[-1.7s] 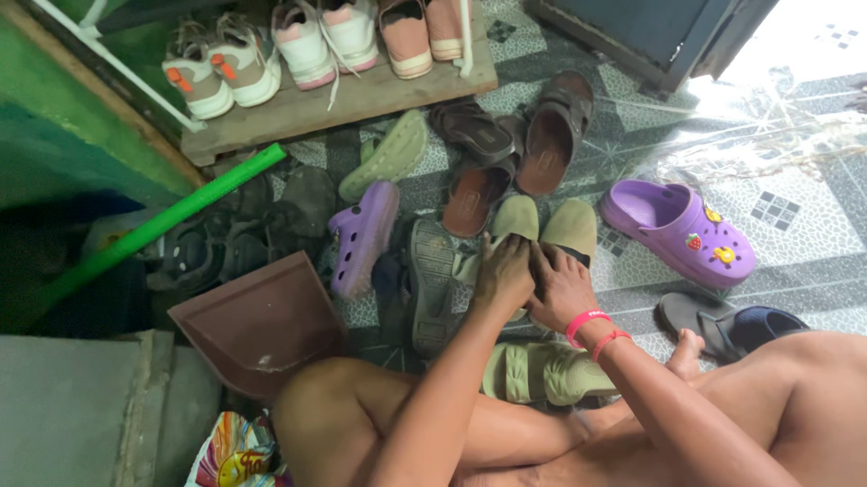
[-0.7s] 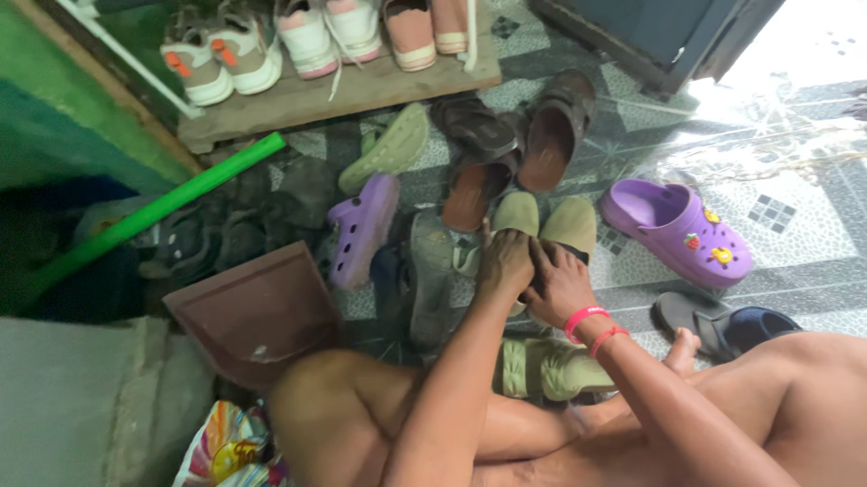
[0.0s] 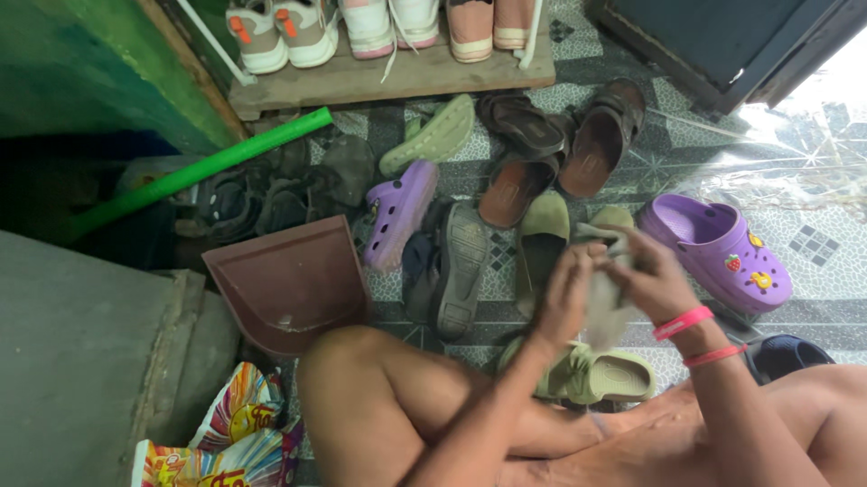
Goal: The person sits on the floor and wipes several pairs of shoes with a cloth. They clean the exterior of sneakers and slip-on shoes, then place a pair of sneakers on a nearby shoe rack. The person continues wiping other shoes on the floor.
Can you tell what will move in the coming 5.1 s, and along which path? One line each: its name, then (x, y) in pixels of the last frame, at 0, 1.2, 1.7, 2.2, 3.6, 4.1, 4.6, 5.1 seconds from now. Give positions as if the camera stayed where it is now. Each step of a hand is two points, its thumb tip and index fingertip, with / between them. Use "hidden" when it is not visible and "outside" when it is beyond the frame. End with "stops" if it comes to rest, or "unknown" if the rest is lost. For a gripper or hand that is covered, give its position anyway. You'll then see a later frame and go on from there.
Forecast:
beige cloth: (606, 281) (580, 264) (580, 258) (577, 262) (589, 269) (601, 253) stops
olive slip-on shoe: (610, 221) (598, 255) stops
left hand: (585, 253)/(602, 243) (578, 323)/(577, 315) (581, 324)/(575, 291) (583, 323)/(580, 300) (580, 324)/(579, 315) (584, 316)/(573, 281) (586, 313)/(583, 299) (588, 318)/(585, 306)
right hand: (606, 256)/(603, 227) (595, 269)/(607, 253) (565, 285)/(585, 256) (560, 279)/(578, 255) (618, 259)/(625, 236) (565, 277)/(592, 265) (558, 272)/(554, 251) (555, 265)/(582, 273)

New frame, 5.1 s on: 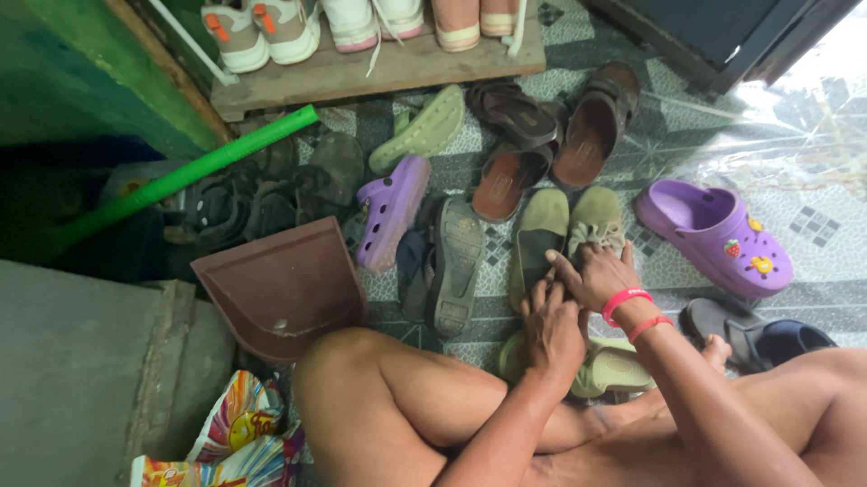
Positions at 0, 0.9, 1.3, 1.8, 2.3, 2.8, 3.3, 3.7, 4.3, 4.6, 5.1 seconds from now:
beige cloth: (596, 239) (596, 263) (636, 268) (640, 266) (623, 263) (640, 273) (620, 268) (594, 239) (596, 244) (599, 242) (591, 242)
right hand: (552, 258)/(580, 264) (610, 244)/(628, 227) (553, 259)/(586, 233) (540, 239)/(581, 233) (567, 273)/(574, 272) (539, 236)/(577, 236) (570, 280)/(576, 279) (548, 248)/(582, 237) (552, 252)/(583, 236) (550, 256)/(580, 234) (549, 249)/(579, 226)

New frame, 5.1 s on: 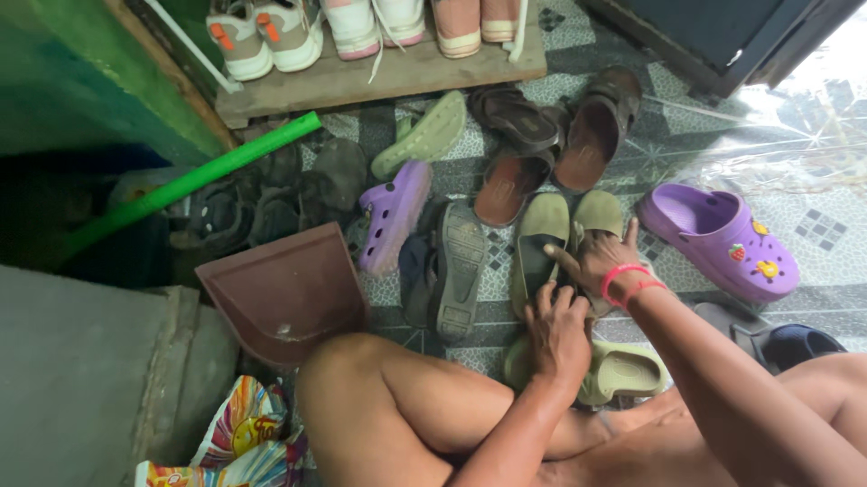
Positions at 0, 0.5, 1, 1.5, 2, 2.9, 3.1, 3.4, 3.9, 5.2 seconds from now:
beige cloth: (595, 243) (607, 267) (631, 283) (619, 293) (539, 271) (574, 291) (536, 280) (552, 327) (615, 346) (611, 315)
left hand: (585, 317)/(584, 312) (580, 318)/(581, 306) (582, 323)/(579, 308) (545, 320)/(534, 280) (545, 316)/(532, 282) (540, 317)/(526, 284) (537, 323)/(534, 293) (548, 313)/(534, 280) (558, 318)/(553, 306) (534, 330)/(538, 308)
right hand: (552, 251)/(582, 228) (582, 287)/(585, 278) (655, 228)/(643, 233) (573, 284)/(577, 278) (540, 273)/(535, 255) (547, 291)/(545, 294) (559, 258)/(559, 262) (567, 263)/(566, 262) (596, 296)/(598, 277) (556, 294)/(562, 281)

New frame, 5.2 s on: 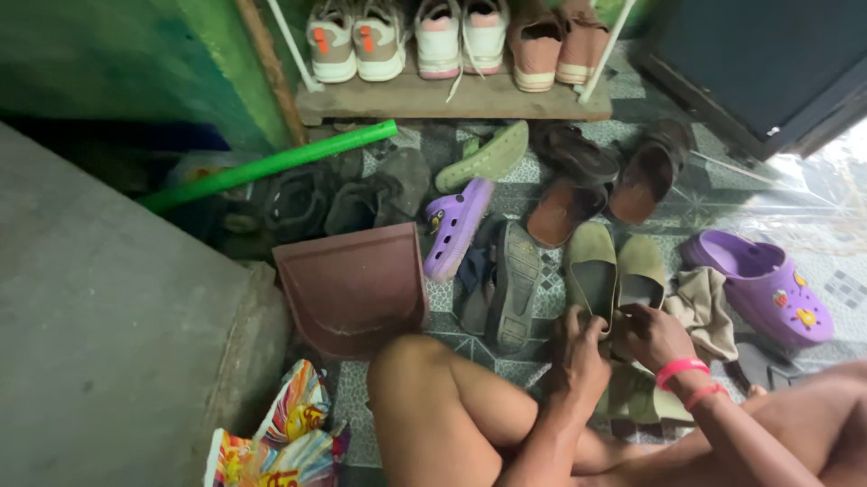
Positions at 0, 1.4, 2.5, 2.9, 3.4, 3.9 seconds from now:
olive slip-on shoe: (589, 276) (604, 278) (601, 291) (609, 286) (588, 279) (574, 272)
olive slip-on shoe: (638, 287) (633, 271) (641, 269) (671, 257) (671, 262) (637, 275)
left hand: (596, 353)/(602, 332) (613, 320)/(584, 293) (605, 322)/(592, 292) (604, 320)/(590, 294) (564, 303)/(545, 294) (565, 303)/(549, 292)
right hand: (614, 322)/(617, 311) (650, 320)/(668, 281) (688, 321)/(696, 267) (697, 310)/(707, 264) (676, 307)/(696, 273) (640, 315)/(658, 273)

